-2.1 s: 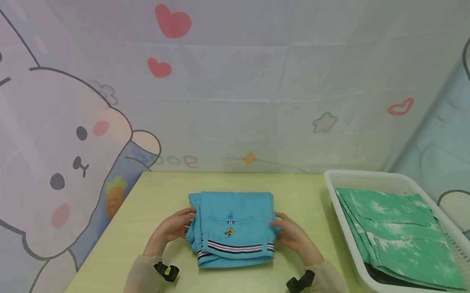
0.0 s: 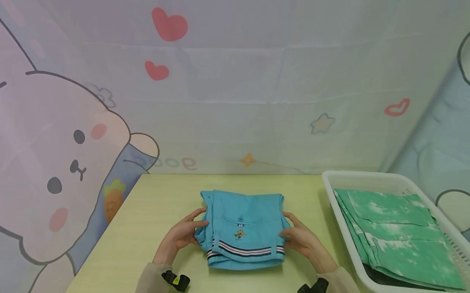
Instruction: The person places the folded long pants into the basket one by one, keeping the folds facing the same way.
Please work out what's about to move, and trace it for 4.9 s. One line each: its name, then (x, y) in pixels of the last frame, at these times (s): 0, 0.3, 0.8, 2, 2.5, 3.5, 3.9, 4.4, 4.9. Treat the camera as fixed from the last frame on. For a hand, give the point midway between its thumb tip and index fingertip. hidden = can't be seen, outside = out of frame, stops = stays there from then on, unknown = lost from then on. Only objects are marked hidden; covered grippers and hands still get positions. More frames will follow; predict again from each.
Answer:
folded light blue pants: (243, 230) (245, 229) (247, 228) (252, 225) (256, 223) (267, 220) (272, 219) (278, 220) (286, 219)
left hand: (209, 210) (210, 210) (211, 209) (212, 205) (213, 203) (218, 205) (220, 203) (224, 204) (229, 204)
right hand: (275, 218) (277, 218) (281, 217) (287, 214) (292, 212) (306, 208) (310, 207) (319, 207) (326, 206)

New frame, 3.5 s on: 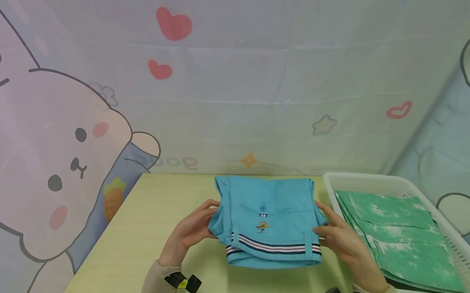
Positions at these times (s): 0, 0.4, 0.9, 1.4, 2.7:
folded light blue pants: (268, 221) (273, 220) (280, 220) (287, 220) hidden
left hand: (219, 204) (221, 203) (225, 204) (230, 204) unknown
right hand: (307, 209) (311, 208) (320, 208) (328, 207) unknown

